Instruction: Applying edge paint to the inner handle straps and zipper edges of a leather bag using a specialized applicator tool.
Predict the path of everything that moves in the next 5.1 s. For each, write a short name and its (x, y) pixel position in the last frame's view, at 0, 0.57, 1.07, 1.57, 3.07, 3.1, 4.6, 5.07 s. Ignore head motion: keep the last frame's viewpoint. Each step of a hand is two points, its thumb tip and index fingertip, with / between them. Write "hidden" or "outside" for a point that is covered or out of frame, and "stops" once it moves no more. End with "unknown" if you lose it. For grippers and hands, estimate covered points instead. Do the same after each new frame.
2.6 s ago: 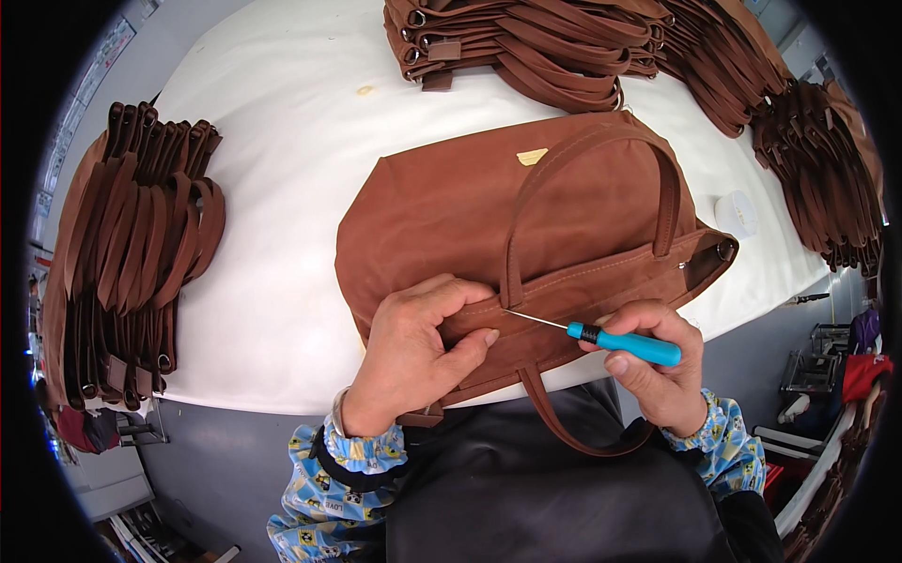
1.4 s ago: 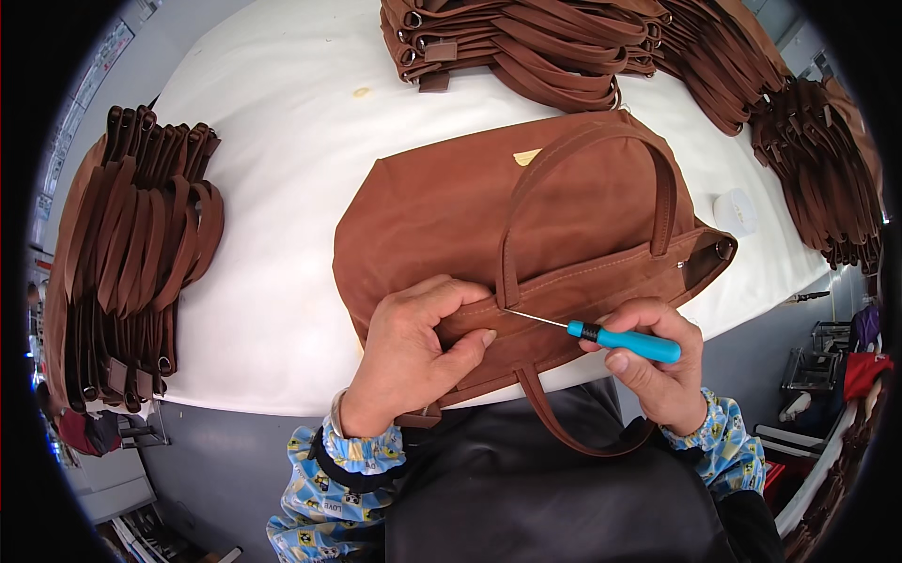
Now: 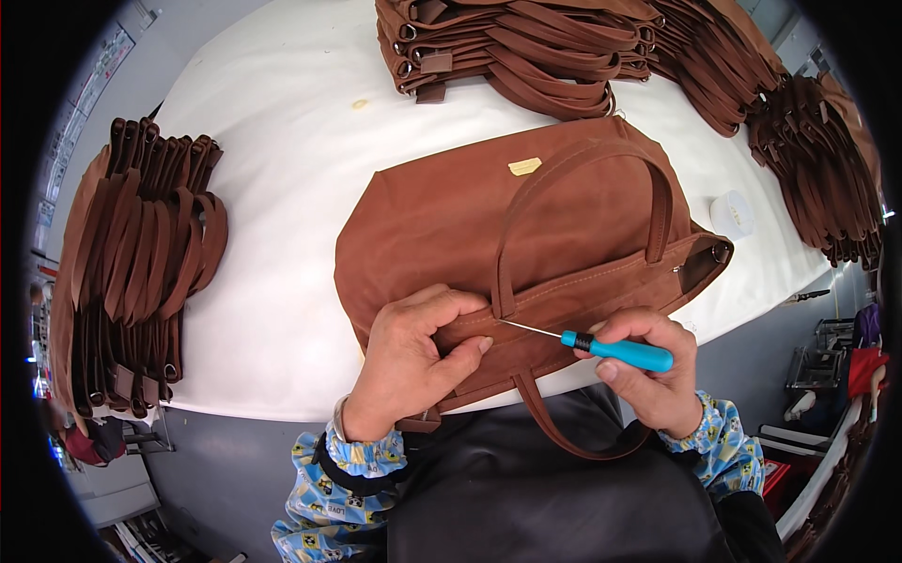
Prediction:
blue-handled applicator awl: (600, 346) (617, 335) (612, 338) (617, 336) (777, 250) (775, 250) hidden (777, 253)
brown tote bag: (524, 259) (524, 256) (523, 257) (523, 257) (550, 232) (550, 231) (546, 229) (541, 240)
left hand: (480, 342)/(480, 310) (479, 339)/(479, 306) (478, 341)/(479, 309) (478, 340)/(478, 308) (460, 343)/(437, 320) (460, 342)/(436, 319) (455, 339)/(433, 318) (451, 343)/(431, 319)
right hand: (598, 370)/(600, 338) (617, 351)/(616, 325) (612, 352)/(612, 325) (614, 349)/(615, 324) (775, 234)/(775, 244) (772, 233)/(772, 244) unknown

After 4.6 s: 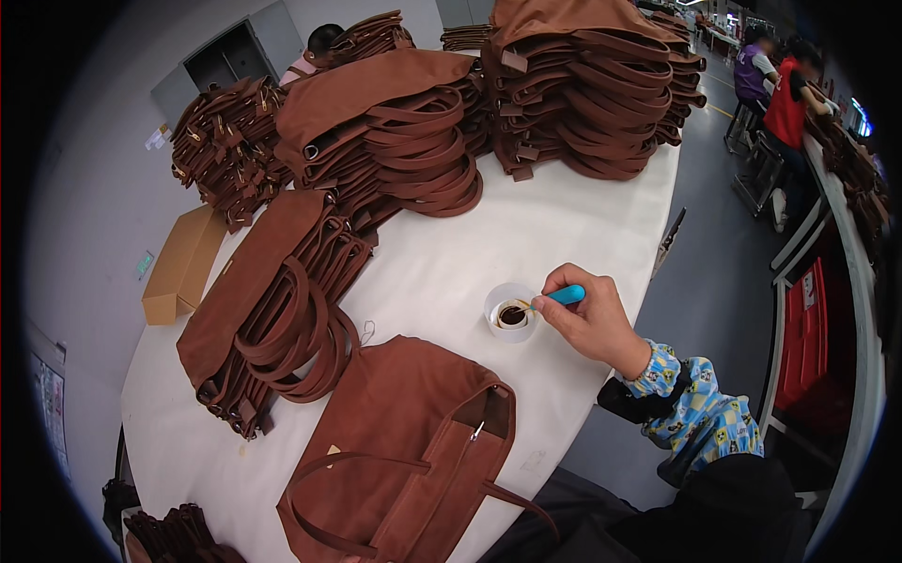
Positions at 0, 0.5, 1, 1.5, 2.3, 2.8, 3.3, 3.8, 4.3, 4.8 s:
blue-handled applicator awl: hidden (566, 306) (486, 514) (449, 534) (448, 535) (449, 549) (470, 490) (507, 430) (510, 420) (503, 455)
brown tote bag: (396, 455) (399, 465) (386, 482) (377, 501) (383, 501) (379, 504) (385, 501) (367, 522) (372, 508) (378, 500)
left hand: outside/(374, 559) outside/(373, 560) (405, 555)/(381, 545) (410, 557)/(387, 545) (413, 557)/(392, 544) (410, 555)/(390, 542) (411, 554)/(378, 539) outside outside/(398, 562) outside

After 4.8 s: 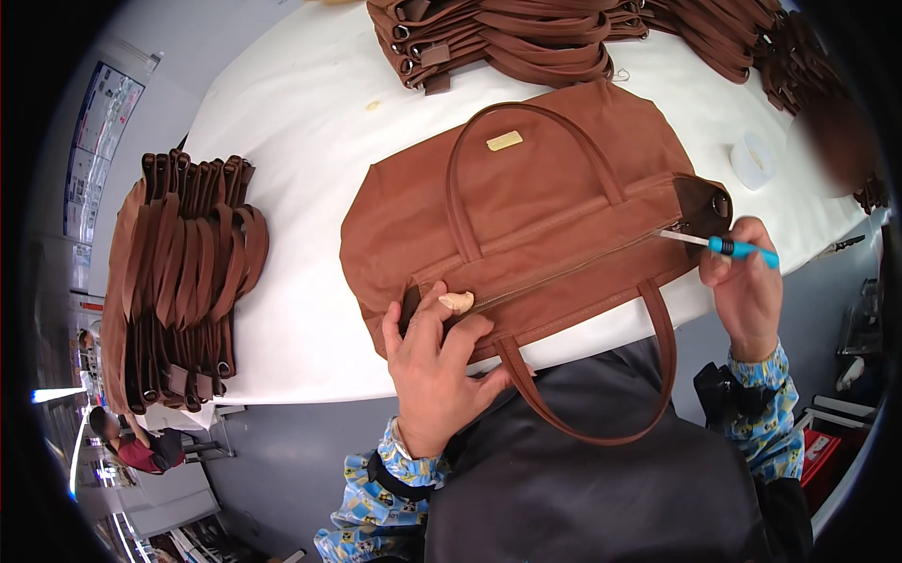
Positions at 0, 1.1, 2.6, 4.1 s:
blue-handled applicator awl: (730, 248) (606, 351) (592, 352) (774, 223)
brown tote bag: (528, 221) (509, 229) (506, 236) (538, 214)
left hand: (501, 360)/(483, 324) (510, 362)/(484, 361) (510, 353)/(471, 320) (442, 350)/(420, 312)
right hand: (760, 257)/(731, 232) (618, 382)/(598, 345) (605, 382)/(587, 346) (777, 233)/(765, 208)

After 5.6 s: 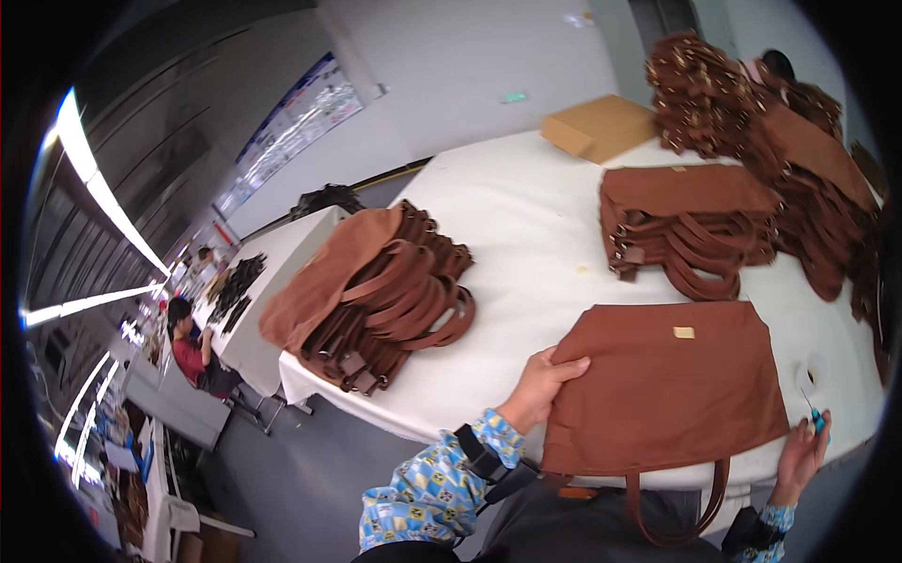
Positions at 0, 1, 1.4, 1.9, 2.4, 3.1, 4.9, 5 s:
brown tote bag: (665, 387) (328, 274) (325, 275) (334, 249) (344, 250) (320, 270) (383, 259) (383, 259)
brown tote bag: (685, 189) (685, 189) (685, 189) (685, 189) (685, 189) (685, 189) (640, 390) (639, 390)
left hand: (588, 359)/(587, 341) (283, 323)/(291, 316) (251, 284)/(221, 280) (384, 250)/(387, 235) (393, 285)/(407, 269) (292, 340)/(288, 328) (570, 382)/(580, 365) (573, 387)/(581, 369)

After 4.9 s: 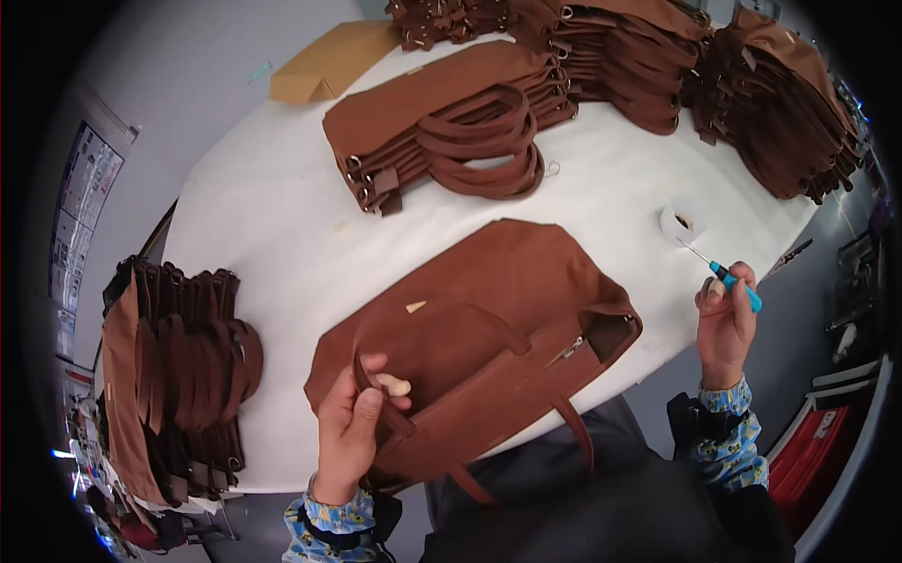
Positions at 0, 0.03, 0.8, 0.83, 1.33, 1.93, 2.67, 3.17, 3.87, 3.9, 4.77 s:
blue-handled applicator awl: (726, 277) (727, 280) (629, 318) (628, 319) (780, 228) (723, 218) (719, 220) (718, 221) (651, 339) (643, 346) (620, 354)
brown tote bag: (472, 338) (471, 337) (465, 349) (465, 348) (487, 336) (494, 329) (495, 328) (496, 327) (480, 337) (478, 339) (465, 349)
left hand: (374, 391)/(376, 361) (383, 391)/(382, 362) (515, 423)/(501, 377) (523, 416)/(505, 367) (515, 410)/(484, 387) (511, 402)/(484, 397) (517, 403)/(483, 398) (517, 402)/(481, 398) (539, 396)/(504, 377) (539, 397)/(504, 377) (544, 399)/(513, 379)
right hand: (742, 282)/(731, 269) (741, 285)/(730, 270) (607, 343)/(619, 316) (606, 345)/(619, 318) (795, 229)/(775, 217) (713, 202)/(716, 215) (709, 206)/(713, 217) (708, 206)/(713, 218) (704, 315)/(670, 318) (678, 330)/(657, 328) (612, 343)/(621, 346)

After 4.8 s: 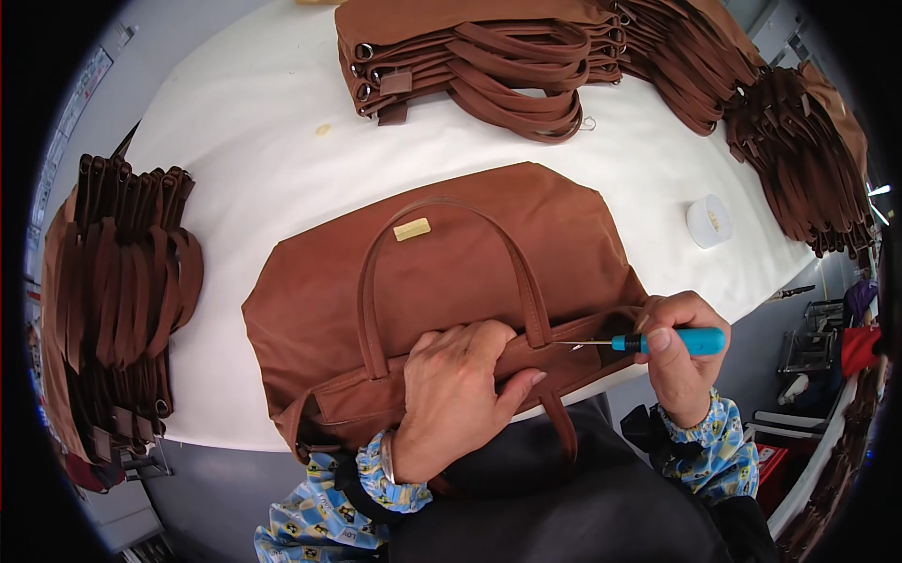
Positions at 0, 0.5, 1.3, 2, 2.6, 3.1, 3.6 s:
blue-handled applicator awl: (648, 342) (651, 342) (631, 354) (631, 356) (784, 263) (743, 241) (742, 241)
brown tote bag: (448, 298) (447, 300) (445, 302) (466, 293) (483, 285) (494, 273) (492, 275)
right hand: (644, 328)/(649, 333) (645, 328)/(651, 332) (613, 355)/(631, 346) (612, 357)/(630, 348) (786, 250)/(780, 258) (733, 232)/(735, 237) (730, 231)/(734, 235)

